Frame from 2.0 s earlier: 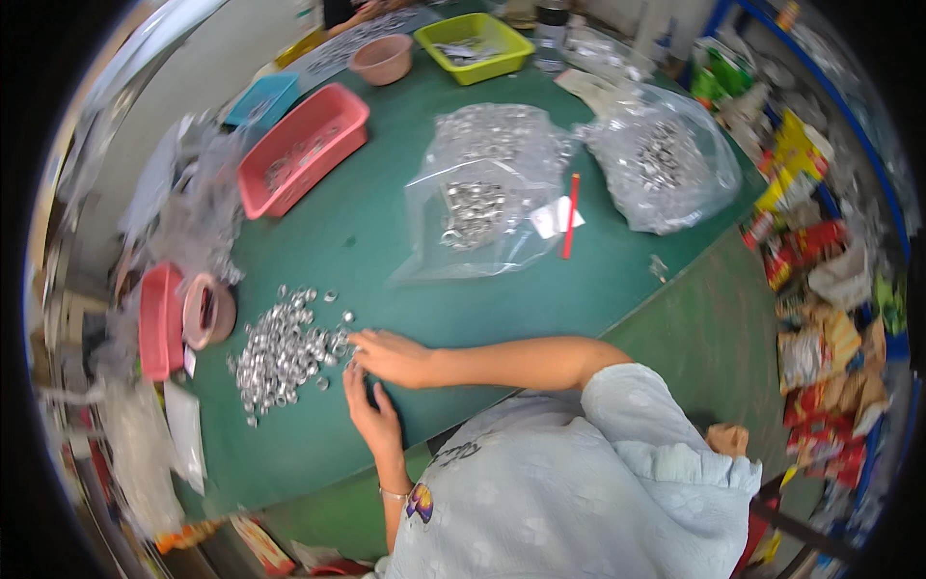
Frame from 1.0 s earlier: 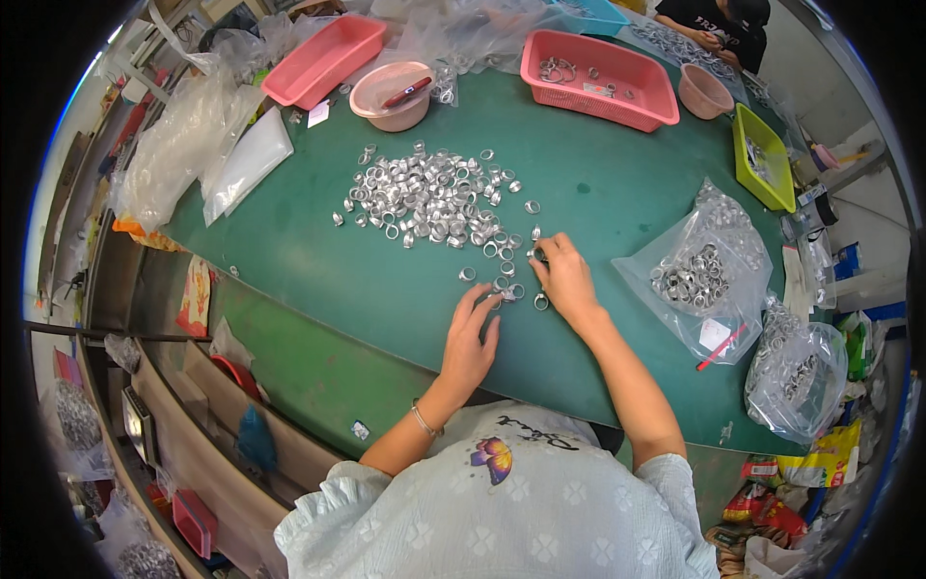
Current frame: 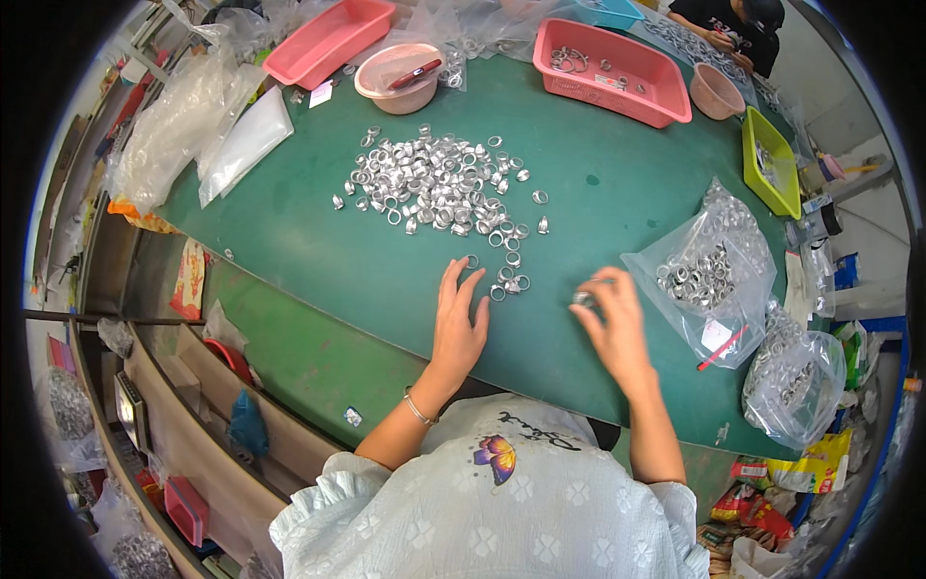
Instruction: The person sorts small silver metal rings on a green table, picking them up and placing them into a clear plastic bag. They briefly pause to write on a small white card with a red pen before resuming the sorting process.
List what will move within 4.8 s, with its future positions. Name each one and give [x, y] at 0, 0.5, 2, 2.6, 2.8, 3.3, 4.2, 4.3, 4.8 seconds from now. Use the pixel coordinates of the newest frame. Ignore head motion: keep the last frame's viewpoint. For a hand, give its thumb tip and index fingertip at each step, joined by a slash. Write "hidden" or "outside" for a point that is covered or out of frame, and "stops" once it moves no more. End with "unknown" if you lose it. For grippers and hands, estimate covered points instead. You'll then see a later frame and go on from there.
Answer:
small bunch of silver rings: [514, 281] [515, 281] [578, 273] hidden hidden hidden hidden hidden hidden
silver metal ring: [543, 226] [543, 226] [543, 226] [544, 224] [532, 233] [678, 274] hidden hidden hidden
silver metal ring: [496, 292] [496, 292] [496, 292] [496, 292] [496, 292] [496, 292] [694, 279] hidden hidden
left hand: [483, 301]/[481, 271] [478, 291]/[479, 261] [489, 304]/[490, 276] [495, 305]/[496, 277] [491, 308]/[492, 280] [493, 306]/[493, 276] [472, 294]/[474, 261] [478, 288]/[481, 255] [655, 292]/[667, 237]
right hand: [578, 311]/[586, 289] [525, 308]/[531, 278] [580, 279]/[582, 269] [542, 242]/[539, 214] [529, 245]/[529, 227] [661, 280]/[673, 260] [678, 292]/[693, 278] [697, 291]/[714, 276] [654, 320]/[671, 293]

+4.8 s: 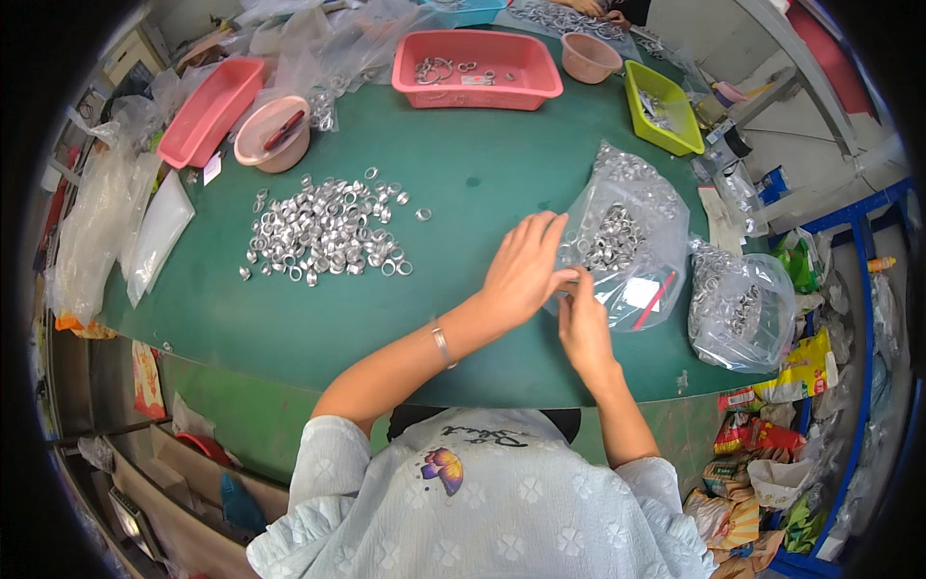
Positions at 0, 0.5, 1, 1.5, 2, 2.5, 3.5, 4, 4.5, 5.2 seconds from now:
clear plastic bag of rings: [615, 249] [628, 243] [630, 224] [601, 248] stops
handful of silver rings: hidden hidden hidden [358, 238] [380, 267] [431, 304] [415, 302] stops
left hand: [559, 272]/[554, 217] [581, 182]/[587, 177] [584, 153]/[584, 151] [403, 240]/[385, 211] [392, 290]/[380, 256] [425, 329]/[429, 300] [450, 343]/[452, 323] [453, 349]/[453, 328] [456, 351]/[456, 329] unknown
right hand: [569, 299]/[578, 267] [641, 305]/[641, 300] [657, 324]/[646, 308] [442, 282]/[432, 241] [398, 284]/[394, 248] [475, 301]/[474, 291] [526, 332]/[512, 313] [626, 281]/[623, 261] [495, 318]/[488, 306] [496, 289]/[491, 264]

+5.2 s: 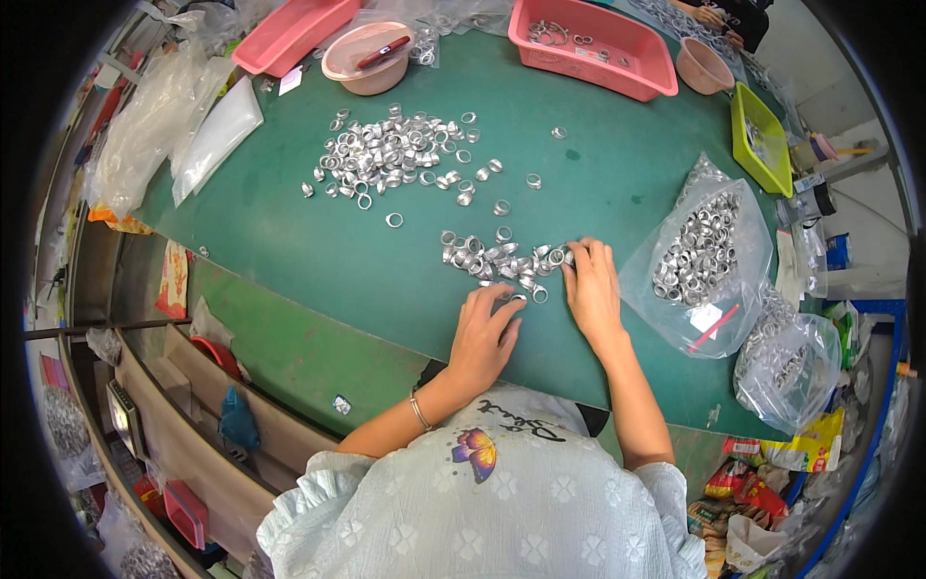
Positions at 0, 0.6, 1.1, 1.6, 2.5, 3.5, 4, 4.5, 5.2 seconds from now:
silver metal ring: [569, 256] [580, 287] hidden hidden hidden hidden hidden hidden hidden
silver metal ring: hidden hidden hidden hidden [607, 272] [668, 308] hidden hidden hidden
silver metal ring: hidden hidden hidden hidden [575, 294] [575, 294] [540, 295] hidden hidden
right hand: [571, 269]/[573, 243] [578, 297]/[583, 275] [565, 285]/[563, 252] [564, 281]/[564, 260] [604, 319]/[608, 293] [648, 303]/[660, 280] [537, 307]/[543, 286] [619, 307]/[635, 281] [540, 291]/[535, 279]

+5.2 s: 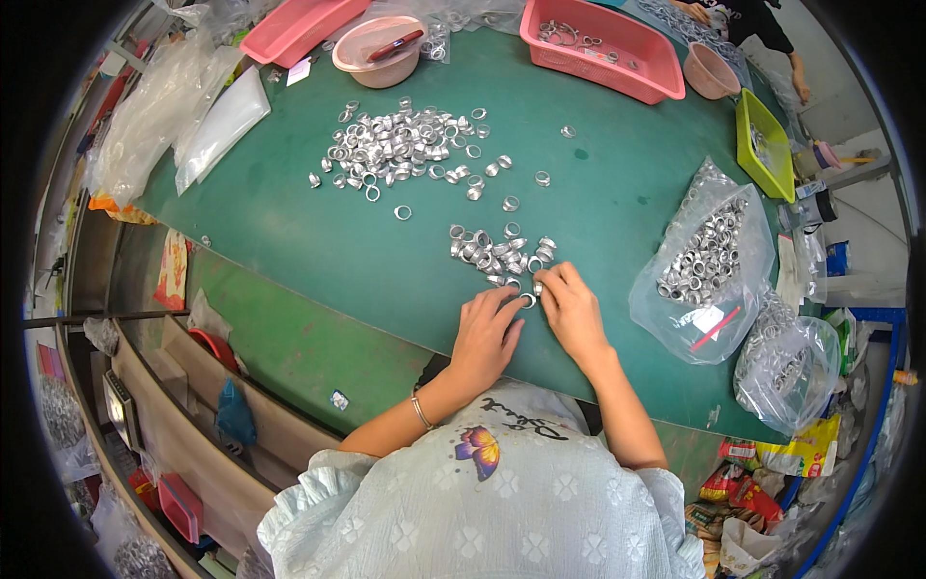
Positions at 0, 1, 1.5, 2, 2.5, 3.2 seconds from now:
silver metal ring: [527, 300] [527, 300] [527, 300] [528, 305] [567, 320] hidden
left hand: [519, 325]/[526, 300] [516, 325]/[523, 302] [513, 322]/[519, 298] stops
right hand: [546, 288]/[541, 276] [563, 285]/[560, 263] [692, 295]/[709, 268] [520, 311]/[532, 273] [557, 319]/[572, 309] [526, 281]/[528, 264]

